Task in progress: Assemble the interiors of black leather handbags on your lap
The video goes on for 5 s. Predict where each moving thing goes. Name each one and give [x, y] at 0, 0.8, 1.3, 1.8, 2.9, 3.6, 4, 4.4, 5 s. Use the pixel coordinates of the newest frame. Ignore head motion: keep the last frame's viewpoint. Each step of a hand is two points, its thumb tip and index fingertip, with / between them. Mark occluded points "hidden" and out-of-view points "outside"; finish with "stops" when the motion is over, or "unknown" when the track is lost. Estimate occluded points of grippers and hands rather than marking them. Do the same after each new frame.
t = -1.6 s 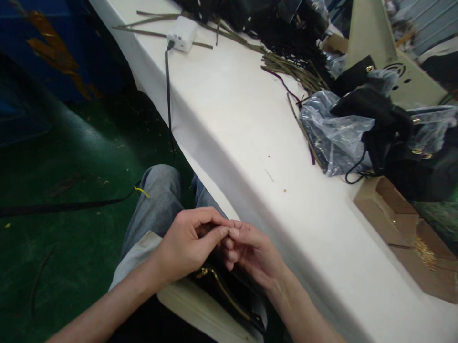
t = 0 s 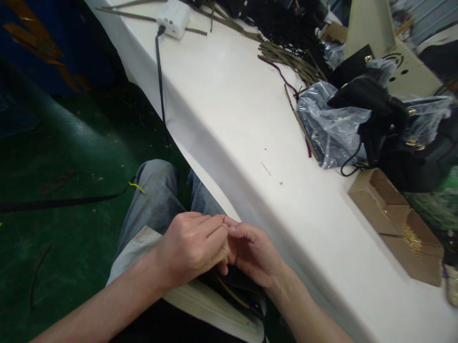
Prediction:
left hand: [229, 234]/[219, 249] [217, 217]/[218, 231] [217, 215]/[232, 206] [230, 246]/[237, 234] [225, 221]/[227, 236] [227, 217]/[223, 238] [243, 233]/[259, 233] [248, 240]/[258, 268] [257, 259]/[252, 258]
right hand: [226, 233]/[213, 226] [229, 222]/[225, 232] [232, 219]/[231, 232] [232, 233]/[229, 230] [238, 221]/[220, 227] [262, 231]/[260, 253] [257, 236]/[258, 257] [257, 245]/[256, 262] [253, 254]/[235, 257]

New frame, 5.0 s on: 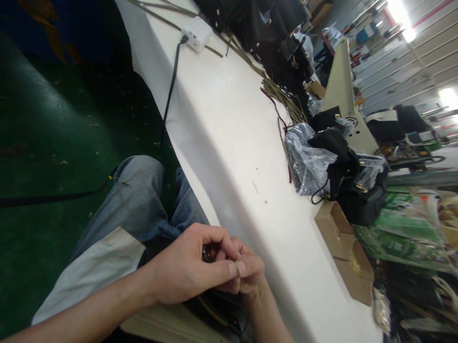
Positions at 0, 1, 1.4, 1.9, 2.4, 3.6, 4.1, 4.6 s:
left hand: [243, 271]/[237, 270] [234, 264]/[239, 271] [243, 264]/[238, 266] [243, 273]/[239, 267] [243, 271]/[238, 268] [233, 265]/[228, 267] [234, 236]/[220, 252] [225, 247]/[218, 264]
right hand: [237, 266]/[217, 269] [238, 264]/[231, 284] [238, 267]/[226, 275] [226, 273]/[223, 272] [225, 273]/[223, 274] [230, 257]/[221, 245] unknown

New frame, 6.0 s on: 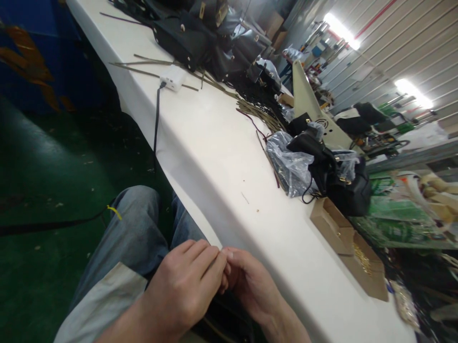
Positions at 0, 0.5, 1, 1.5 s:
right hand: [224, 253]/[227, 273] [218, 257]/[212, 262] unknown

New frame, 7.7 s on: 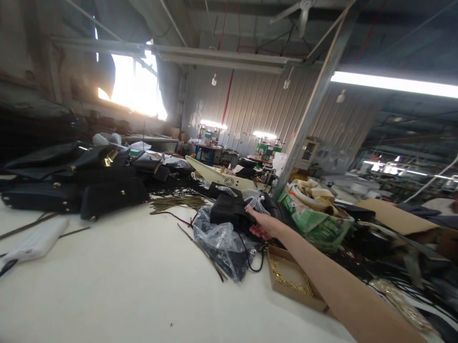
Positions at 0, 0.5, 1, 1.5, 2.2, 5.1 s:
black leather handbag with plastic-wrapped handle: [232, 212] [229, 191] hidden hidden hidden hidden
right hand: [248, 210]/[250, 218] [234, 168]/[236, 172] unknown

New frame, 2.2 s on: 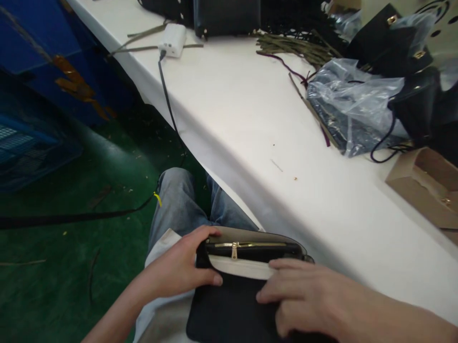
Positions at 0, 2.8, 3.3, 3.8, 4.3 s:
black leather handbag with plastic-wrapped handle: [247, 286] [256, 272] [244, 291] [239, 291] [230, 286]
left hand: [215, 279]/[223, 233] [226, 252]/[222, 254] [220, 256]/[224, 254] [211, 249]/[227, 247] [214, 248]/[226, 251]

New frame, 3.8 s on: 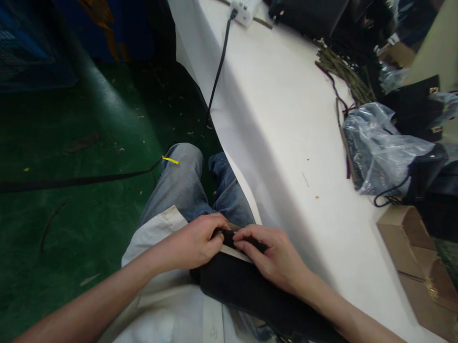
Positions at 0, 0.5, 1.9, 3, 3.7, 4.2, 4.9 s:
black leather handbag with plastic-wrapped handle: [247, 284] [239, 278] [231, 277] [250, 293] [250, 309] [254, 305] [258, 298]
left hand: [222, 237]/[238, 240] [226, 237]/[236, 244] [226, 244]/[239, 245] [237, 257]/[240, 262] [237, 257]/[240, 265] [244, 245]/[249, 252] [230, 252]/[237, 250]
right hand: [239, 241]/[234, 245] [237, 239]/[231, 248] [243, 241]/[224, 235] [252, 248]/[244, 258] [246, 282]/[236, 288] [247, 287]/[240, 298] [248, 260]/[241, 260]

